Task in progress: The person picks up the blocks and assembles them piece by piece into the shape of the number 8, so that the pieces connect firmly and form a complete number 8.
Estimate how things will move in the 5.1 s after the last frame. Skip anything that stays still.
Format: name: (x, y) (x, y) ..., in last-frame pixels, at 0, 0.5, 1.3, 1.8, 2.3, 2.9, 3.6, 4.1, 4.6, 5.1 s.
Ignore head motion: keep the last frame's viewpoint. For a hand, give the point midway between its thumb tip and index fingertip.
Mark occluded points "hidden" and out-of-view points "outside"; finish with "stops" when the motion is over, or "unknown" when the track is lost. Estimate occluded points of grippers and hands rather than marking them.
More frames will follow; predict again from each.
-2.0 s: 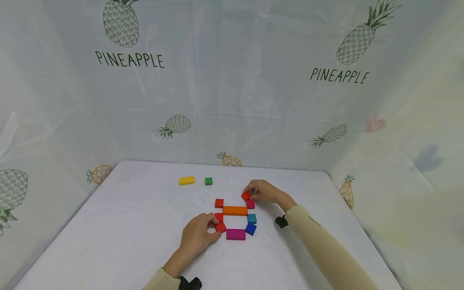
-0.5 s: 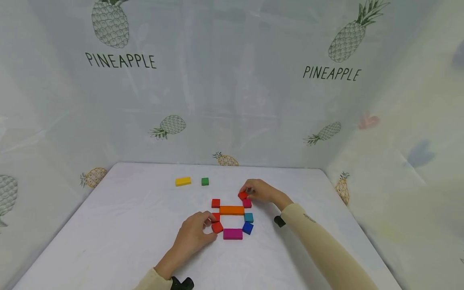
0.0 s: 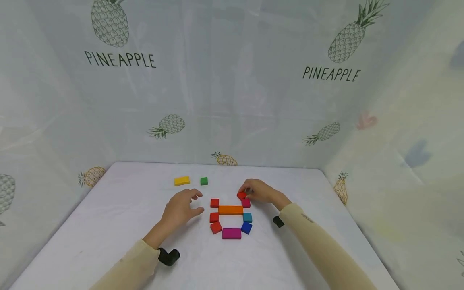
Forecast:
green cube block: (204, 181) (204, 181) (204, 181) (204, 181) (205, 182) (214, 186) (218, 194) stops
left hand: (202, 206) (200, 189) (202, 184) (203, 184) (204, 184) (214, 189) (219, 196) stops

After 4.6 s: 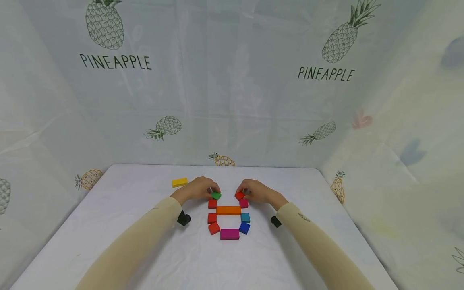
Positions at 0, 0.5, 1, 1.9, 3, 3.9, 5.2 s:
yellow rectangular block: (179, 182) (179, 182) (179, 182) (179, 182) (179, 182) (181, 181) (210, 180)
left hand: (217, 199) (217, 199) (217, 198) (210, 192) (179, 184) (181, 184) (211, 184)

